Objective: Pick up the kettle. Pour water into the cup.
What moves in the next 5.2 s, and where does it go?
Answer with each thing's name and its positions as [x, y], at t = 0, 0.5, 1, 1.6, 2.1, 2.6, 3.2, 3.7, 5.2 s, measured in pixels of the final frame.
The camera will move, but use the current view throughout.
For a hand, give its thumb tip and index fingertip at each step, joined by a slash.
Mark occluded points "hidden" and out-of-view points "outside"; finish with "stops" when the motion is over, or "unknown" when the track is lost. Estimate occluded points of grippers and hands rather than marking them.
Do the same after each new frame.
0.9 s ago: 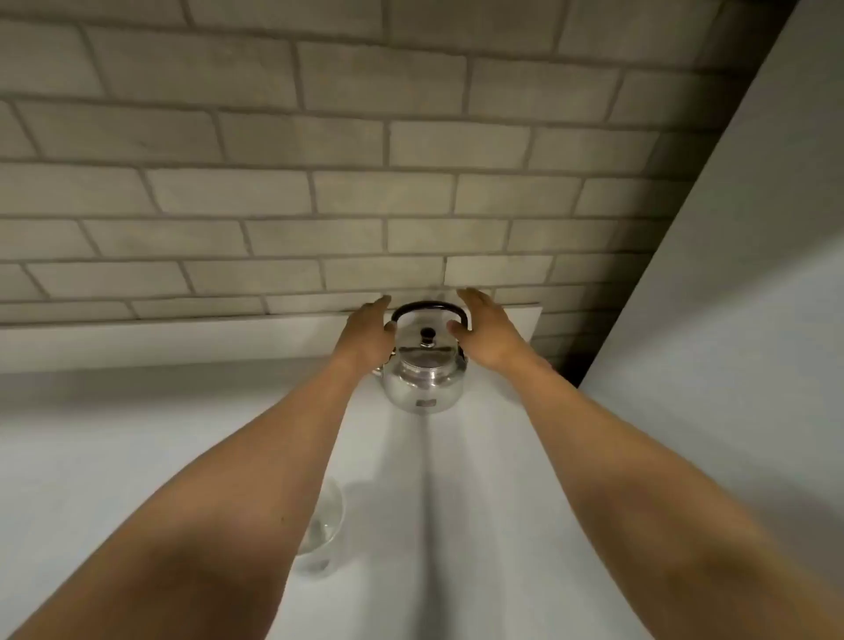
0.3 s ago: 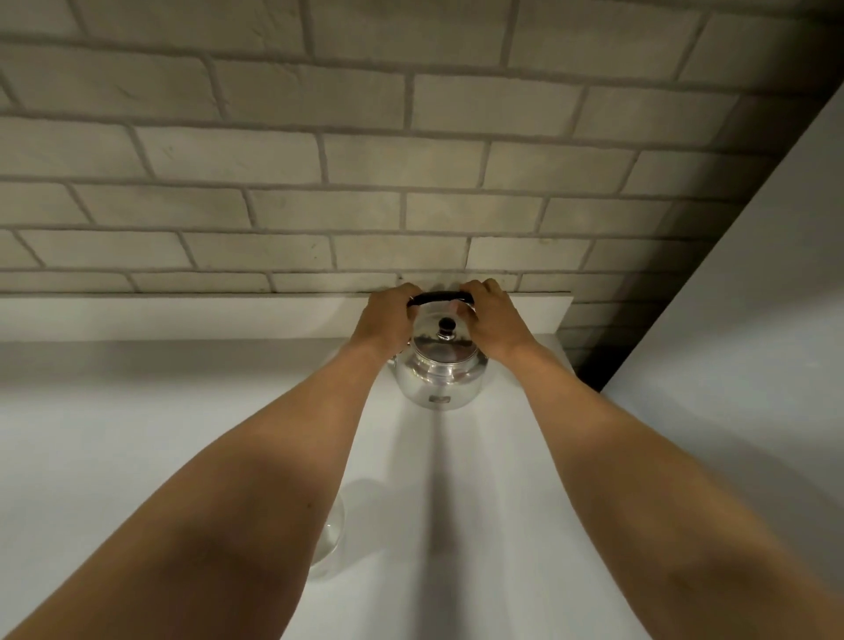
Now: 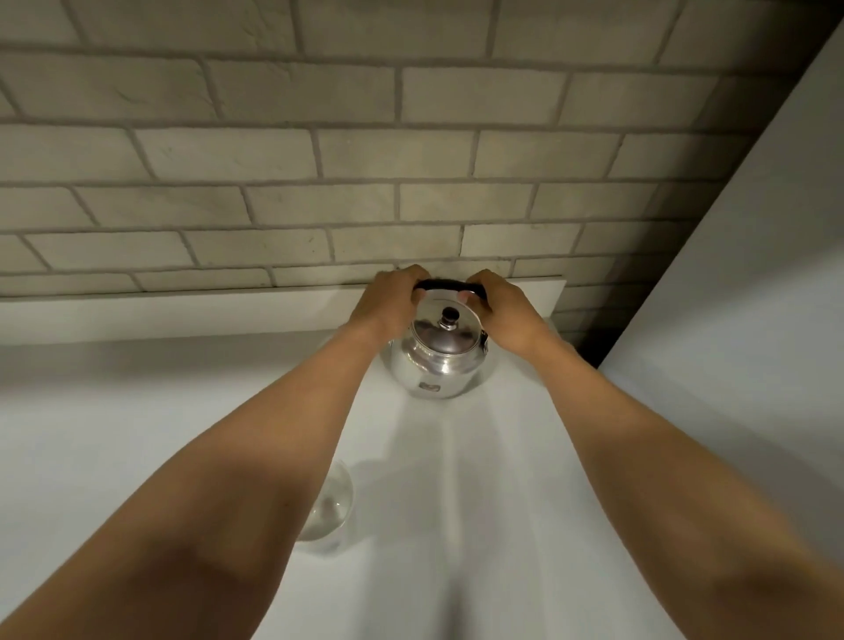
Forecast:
silver kettle with black handle: [438, 352] [486, 445] [457, 639] outside outside outside outside outside outside
left hand: [417, 288]/[428, 282] [449, 345]/[470, 335] [435, 483]/[448, 429] outside/[455, 591] outside/[417, 570] outside/[393, 557] outside/[392, 546] outside/[397, 547] outside/[397, 546]
right hand: [465, 292]/[468, 295] [497, 334]/[497, 324] [494, 486]/[486, 453] [443, 530]/[438, 485] [358, 491]/[362, 464] [308, 474]/[313, 452] [289, 470]/[295, 462] [285, 474]/[291, 466] [273, 479]/[284, 467]

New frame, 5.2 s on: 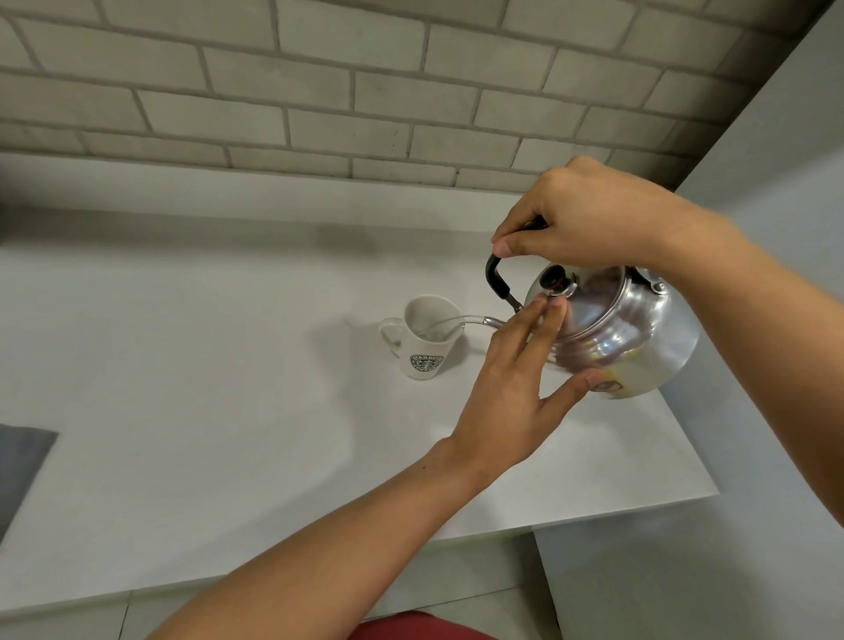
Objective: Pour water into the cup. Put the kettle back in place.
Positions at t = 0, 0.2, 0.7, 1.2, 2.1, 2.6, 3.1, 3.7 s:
silver kettle with black handle: [612, 329] [613, 324] [611, 317] [595, 323] [566, 344] [541, 261] [488, 234] [479, 238]
left hand: [592, 373]/[553, 299] [591, 368]/[552, 295] [590, 359]/[550, 287] [579, 365]/[542, 295] [571, 267]/[589, 237] [533, 198]/[536, 201] [475, 181]/[478, 165] [463, 188]/[469, 173]
right hand: [493, 242]/[486, 245] [490, 241]/[484, 243] [486, 237]/[481, 238] [487, 235]/[481, 237] [603, 271]/[598, 261] [594, 206]/[588, 190] [530, 187]/[521, 174] [516, 189]/[509, 179]

